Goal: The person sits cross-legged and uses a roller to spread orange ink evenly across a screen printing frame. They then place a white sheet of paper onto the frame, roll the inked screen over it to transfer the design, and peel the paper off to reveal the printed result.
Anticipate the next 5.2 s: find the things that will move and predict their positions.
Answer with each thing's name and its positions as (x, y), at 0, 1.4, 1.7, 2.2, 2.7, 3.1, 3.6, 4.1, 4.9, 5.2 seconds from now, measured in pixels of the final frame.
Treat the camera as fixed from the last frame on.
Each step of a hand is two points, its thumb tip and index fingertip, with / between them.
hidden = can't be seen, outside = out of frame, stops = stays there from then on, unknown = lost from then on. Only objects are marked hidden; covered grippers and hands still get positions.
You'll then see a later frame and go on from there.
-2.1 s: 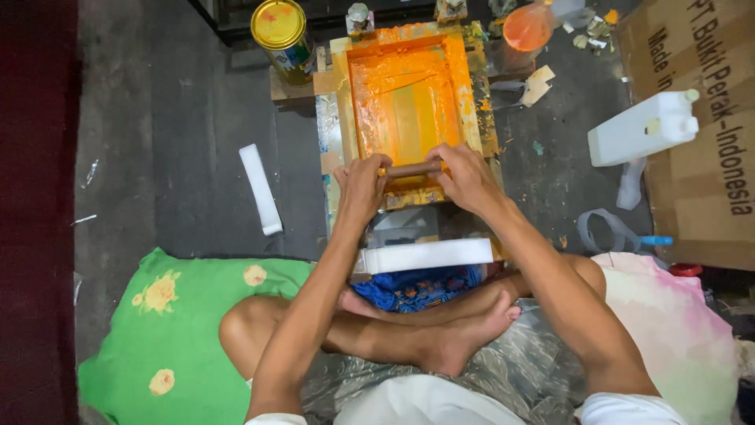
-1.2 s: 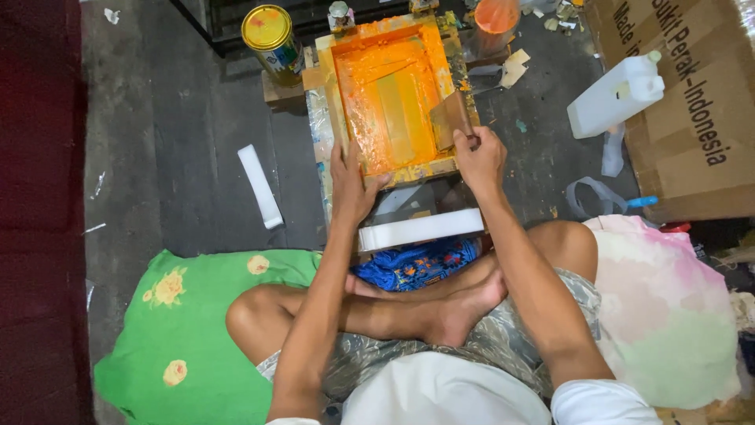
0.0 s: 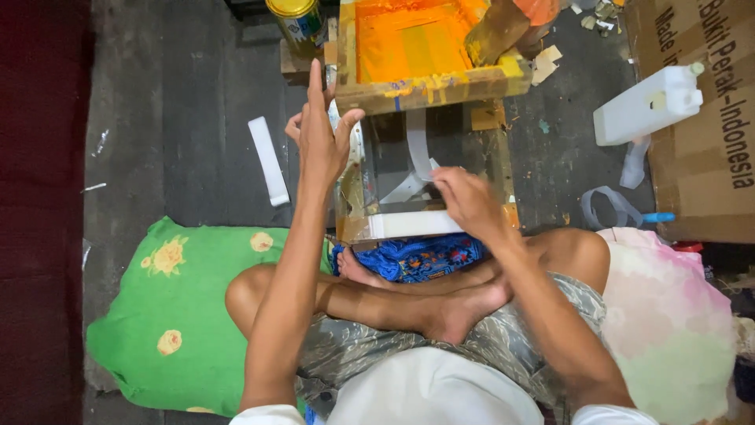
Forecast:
orange-inked wooden screen printing frame: (422, 45) (424, 92) stops
translucent white strip: (418, 144) (278, 160) (285, 161) (270, 152) (272, 158) stops
left hand: (361, 115)/(314, 66) (259, 185)/(260, 183) (256, 182)/(258, 181) (269, 172)/(271, 164) (500, 189)/(507, 163) (493, 217)/(527, 193) (409, 223)/(398, 200) (411, 222)/(400, 208) stops
right hand: (438, 185)/(435, 182) (266, 190)/(260, 188) (277, 201)/(275, 199) (295, 182)/(289, 179) (495, 178)/(496, 158) (526, 174)/(537, 149) (503, 199)/(502, 182) (487, 207)/(476, 199) (491, 212)/(485, 201) (484, 211)/(482, 200)

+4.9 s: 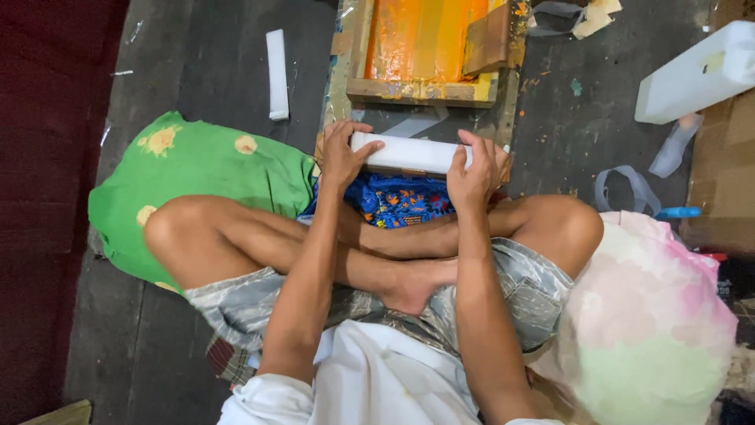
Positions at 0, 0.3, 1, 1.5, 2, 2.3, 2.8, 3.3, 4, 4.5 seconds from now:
translucent white strip: hidden hidden hidden (383, 141) (388, 109) (400, 96) (411, 110) (455, 118) (399, 99) (426, 106)
left hand: (383, 145)/(369, 130) (382, 142)/(368, 132) (371, 137)/(369, 138) (362, 129)/(362, 131) (345, 82)/(345, 90) (339, 83)/(352, 97) (382, 94)/(396, 86) (382, 103)/(396, 94) (329, 76)/(324, 51) (424, 98)/(423, 100)
right hand: (462, 148)/(458, 134) (454, 146)/(455, 134) (445, 148)/(457, 134) (416, 126)/(424, 113) (440, 125)/(437, 118) (473, 107)/(476, 98) (466, 111)/(467, 103) (396, 109)/(401, 99) (476, 92)/(465, 88) (477, 97)/(466, 89)

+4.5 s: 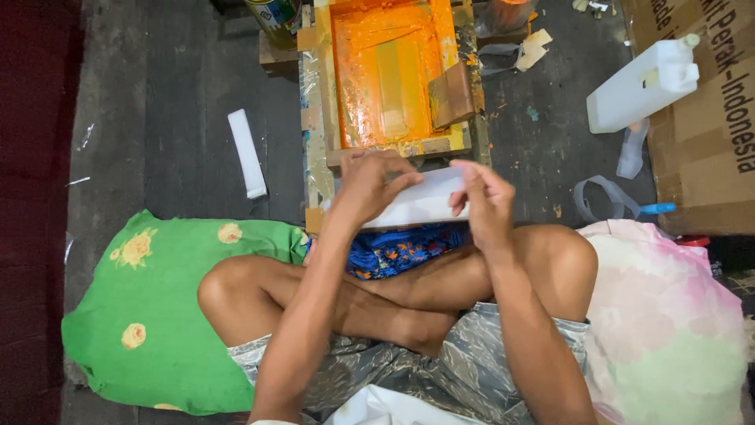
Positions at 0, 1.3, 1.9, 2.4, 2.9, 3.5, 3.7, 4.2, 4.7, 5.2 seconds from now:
translucent white strip: (422, 184) (415, 178) (423, 227) (408, 230) (427, 182) (423, 186) (410, 184) (412, 178) (415, 176) (406, 177)
left hand: (421, 178)/(419, 180) (344, 188)/(352, 190) (389, 200)/(394, 180) (433, 198)/(441, 207) (372, 194)/(379, 190) (363, 198)/(371, 197) (353, 194)/(356, 181) (344, 181)/(350, 174) (366, 177)/(379, 168) (368, 191)/(386, 181)
right hand: (471, 168)/(456, 160) (465, 162)/(462, 162) (436, 180)/(449, 157) (435, 179)/(431, 182) (500, 155)/(487, 157) (464, 166)/(453, 157) (480, 163)/(469, 153) (489, 164)/(478, 154) (493, 164)/(482, 155) (431, 190)/(428, 165)

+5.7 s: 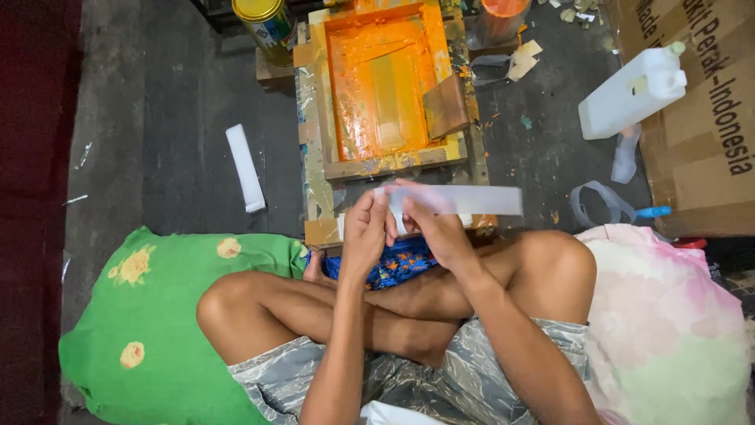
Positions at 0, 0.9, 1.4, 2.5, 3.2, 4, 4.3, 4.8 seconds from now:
orange-inked wooden screen printing frame: (386, 87) (386, 87) (386, 87) (386, 87) (386, 87) (386, 87) (377, 90) (365, 35)
translucent white strip: (451, 199) (398, 190) (400, 176) (434, 183) (426, 192) (433, 195) (431, 221) (398, 171)
left hand: (376, 194)/(391, 183) (323, 199)/(336, 186) (327, 201)/(342, 187) (382, 214)/(382, 206) (411, 220)/(418, 223) (374, 194)/(375, 189) (336, 184)/(313, 165) (288, 93)/(276, 89)
right hand: (410, 196)/(403, 185) (475, 170)/(464, 164) (476, 170)/(465, 168) (467, 177)/(478, 157) (432, 193)/(437, 174) (445, 192)/(445, 173) (435, 206)/(428, 190) (406, 161)/(402, 150)

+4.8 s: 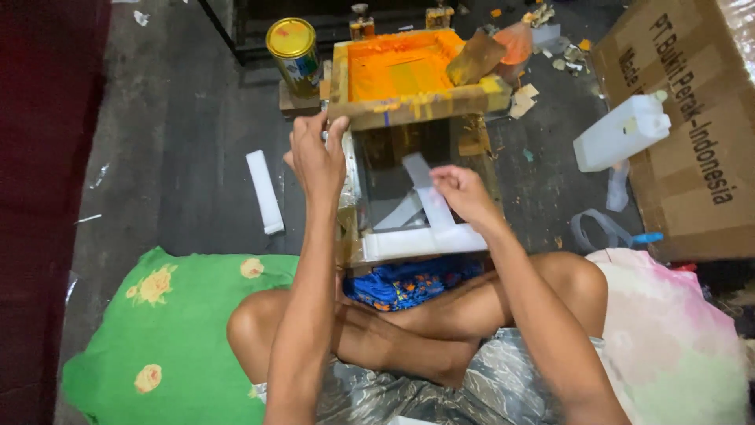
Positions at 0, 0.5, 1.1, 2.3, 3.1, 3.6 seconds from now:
orange-inked wooden screen printing frame: (410, 74) (412, 67) (412, 67) (413, 116) (418, 133) (418, 133)
translucent white strip: (428, 194) (409, 152) (409, 151) hidden hidden hidden
left hand: (343, 121)/(330, 117) (342, 100)/(330, 98) (344, 101)/(330, 99) (362, 193)/(351, 179) (409, 258)/(400, 222) (382, 239)/(381, 214)
right hand: (437, 185)/(432, 175) (418, 196)/(417, 184) (417, 193)/(417, 181) (448, 224)/(443, 220) (459, 253)/(454, 216) (468, 234)/(467, 210)

